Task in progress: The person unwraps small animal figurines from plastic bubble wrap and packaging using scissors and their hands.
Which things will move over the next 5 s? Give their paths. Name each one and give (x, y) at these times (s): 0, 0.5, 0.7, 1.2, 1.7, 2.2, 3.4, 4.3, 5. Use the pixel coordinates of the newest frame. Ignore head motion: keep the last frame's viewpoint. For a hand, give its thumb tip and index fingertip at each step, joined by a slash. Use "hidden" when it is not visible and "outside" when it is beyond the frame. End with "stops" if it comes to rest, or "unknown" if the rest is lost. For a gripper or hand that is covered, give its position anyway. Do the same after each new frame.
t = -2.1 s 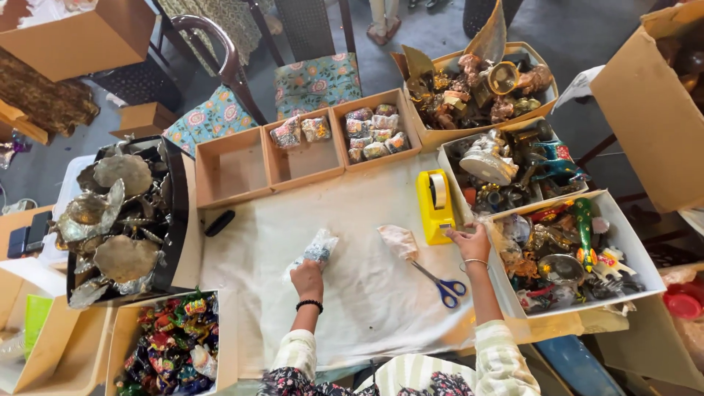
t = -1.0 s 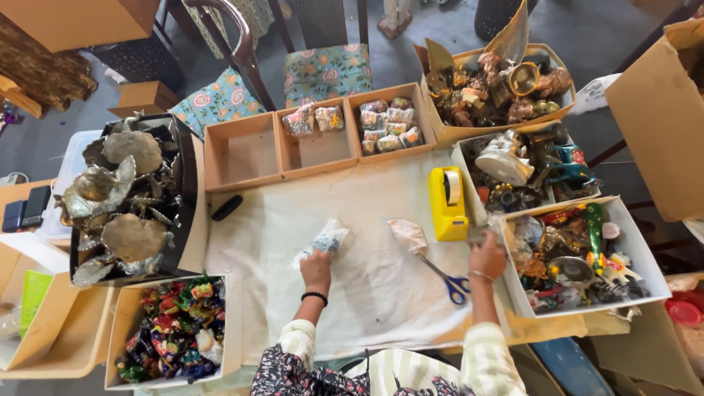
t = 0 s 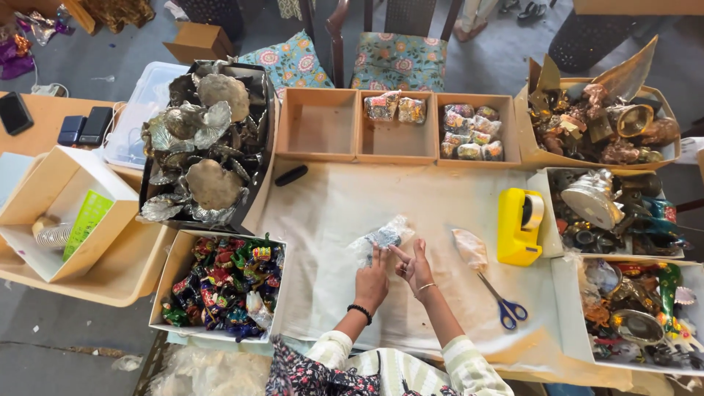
left hand: (382, 276)/(382, 246) (378, 271)/(382, 243) (377, 270)/(379, 241) (376, 265)/(387, 243) (375, 264)/(390, 241) (366, 283)/(387, 245) (355, 283)/(389, 254) (398, 267)/(395, 253) (366, 290)/(377, 281)
right hand: (419, 239)/(424, 238) (417, 239)/(420, 239) (414, 240)/(419, 239) (414, 249)/(418, 246) (425, 262)/(432, 256) (423, 271)/(427, 255) (397, 270)/(391, 246) (408, 279)/(409, 262) (407, 282)/(392, 276)

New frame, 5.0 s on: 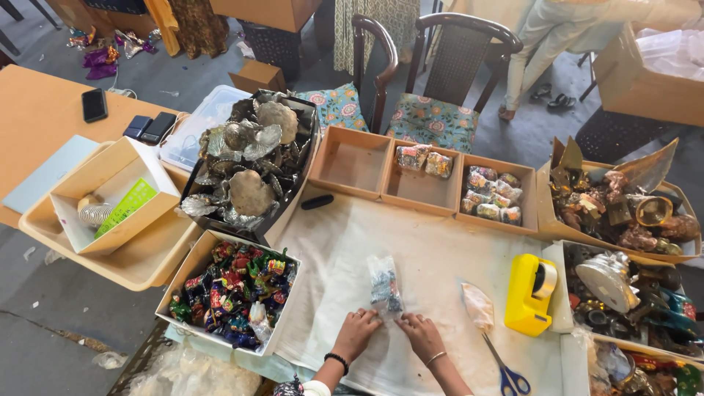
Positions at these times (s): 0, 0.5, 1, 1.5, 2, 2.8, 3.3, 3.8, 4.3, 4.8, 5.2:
left hand: (368, 328)/(380, 321) (374, 323)/(379, 321) (376, 315)/(389, 307) (377, 317)/(380, 317) (380, 317)/(386, 313) (383, 310)/(390, 303) (389, 315)/(390, 302) (391, 310)/(389, 312) (390, 310)/(393, 313) (394, 316)/(398, 306) (397, 306)/(396, 309)
right hand: (409, 329)/(396, 320) (402, 325)/(397, 320) (403, 324)/(395, 318) (402, 324)/(395, 321) (398, 325)/(395, 311) (396, 315)/(398, 303) (396, 307)/(397, 307) (422, 299)/(420, 296) (403, 317)/(403, 309) (397, 306)/(398, 305) (441, 305)/(441, 301)

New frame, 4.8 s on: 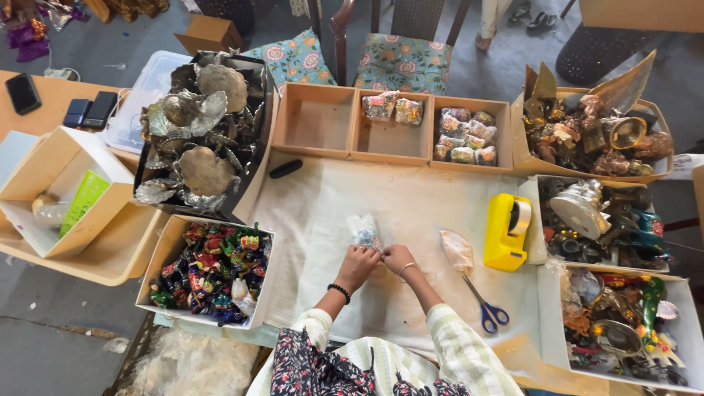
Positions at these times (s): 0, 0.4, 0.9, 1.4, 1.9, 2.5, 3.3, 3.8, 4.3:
small figurine wrapped in clear plastic: (364, 233) (366, 233) (357, 229) (360, 230) (362, 228) (359, 226) (358, 229) (357, 234) (383, 251)
left hand: (376, 266)/(379, 256) (380, 256)/(379, 259) (372, 248)/(376, 246) (367, 245)/(372, 246) (372, 250)/(375, 247) (371, 243)/(377, 238) (370, 237)/(377, 227) (350, 238)/(352, 243) (381, 260)/(381, 241)
right hand: (381, 255)/(382, 254) (422, 249)/(422, 246) (512, 244)/(508, 247) (510, 261)/(507, 262) (427, 289)/(427, 282) (372, 256)/(372, 250) (376, 236)/(385, 231) (377, 238)/(378, 235) (397, 256)/(393, 245)

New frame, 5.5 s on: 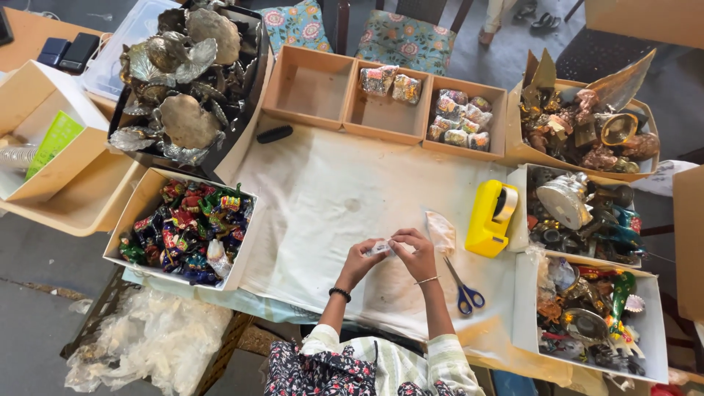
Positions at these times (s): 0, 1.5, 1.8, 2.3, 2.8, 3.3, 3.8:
small figurine wrapped in clear plastic: (382, 247) (387, 235) (390, 243) (399, 242) (397, 233) (399, 222) (393, 245)
left hand: (386, 253)/(386, 246) (390, 230)/(394, 220) (391, 236)/(397, 234) (394, 240)/(405, 237) (402, 232)/(402, 225) (395, 224)/(402, 215) (384, 252)/(402, 245)
right hand: (393, 244)/(393, 240) (411, 245)/(408, 235) (493, 241)/(509, 235) (498, 234)/(495, 235) (489, 252)/(495, 253) (399, 226)/(402, 229) (413, 269)/(418, 277)

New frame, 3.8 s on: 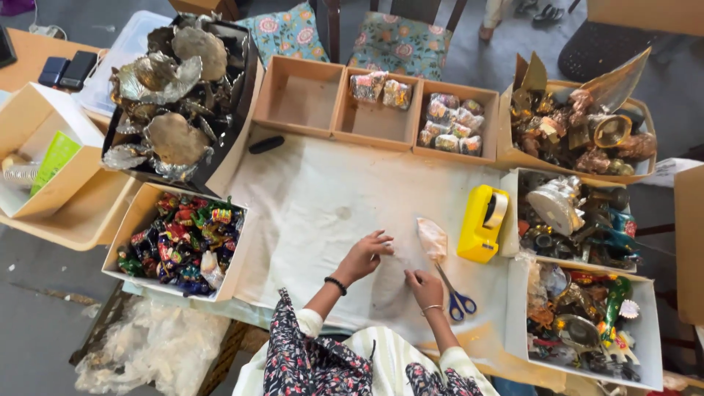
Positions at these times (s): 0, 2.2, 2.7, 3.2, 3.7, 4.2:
small figurine wrapped in clear plastic: (385, 247) (369, 86) stops
stained white wiping cloth: (432, 239) (432, 239) (432, 239) (352, 218) (326, 227) (324, 227)
left hand: (376, 255)/(392, 248) (390, 235)/(388, 218) (293, 266)/(281, 250) (240, 243)/(239, 240) (207, 218)/(183, 186) (169, 192)/(148, 176)

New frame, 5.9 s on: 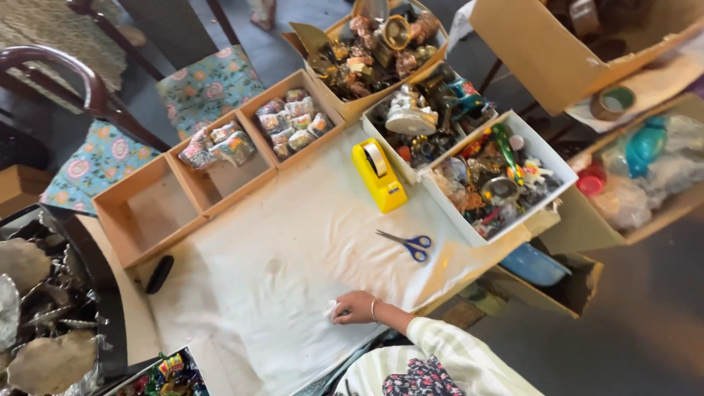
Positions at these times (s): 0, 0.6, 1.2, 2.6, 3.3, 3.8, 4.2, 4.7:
purple painted animal figurine: hidden (320, 272) (327, 276) (308, 289) (274, 284) stops
stained white wiping cloth: (336, 311) (346, 305) hidden (410, 285) (400, 285) (405, 273) (425, 207) (425, 211)
blue-handled scissors: (408, 244) (408, 244) (408, 244) (408, 244) (408, 244) (408, 244) (408, 244) (395, 274)
crumpled piece of clear plastic: (438, 181) (438, 181) (444, 175) (451, 176) (414, 198) (334, 277) (313, 290) hidden
right hand: (335, 323)/(334, 321) (343, 297)/(341, 302) (445, 185)/(446, 181) (413, 274)/(406, 262) (420, 237)/(411, 221) (394, 296)/(378, 282) (424, 235)/(424, 223) (405, 283)/(401, 269)

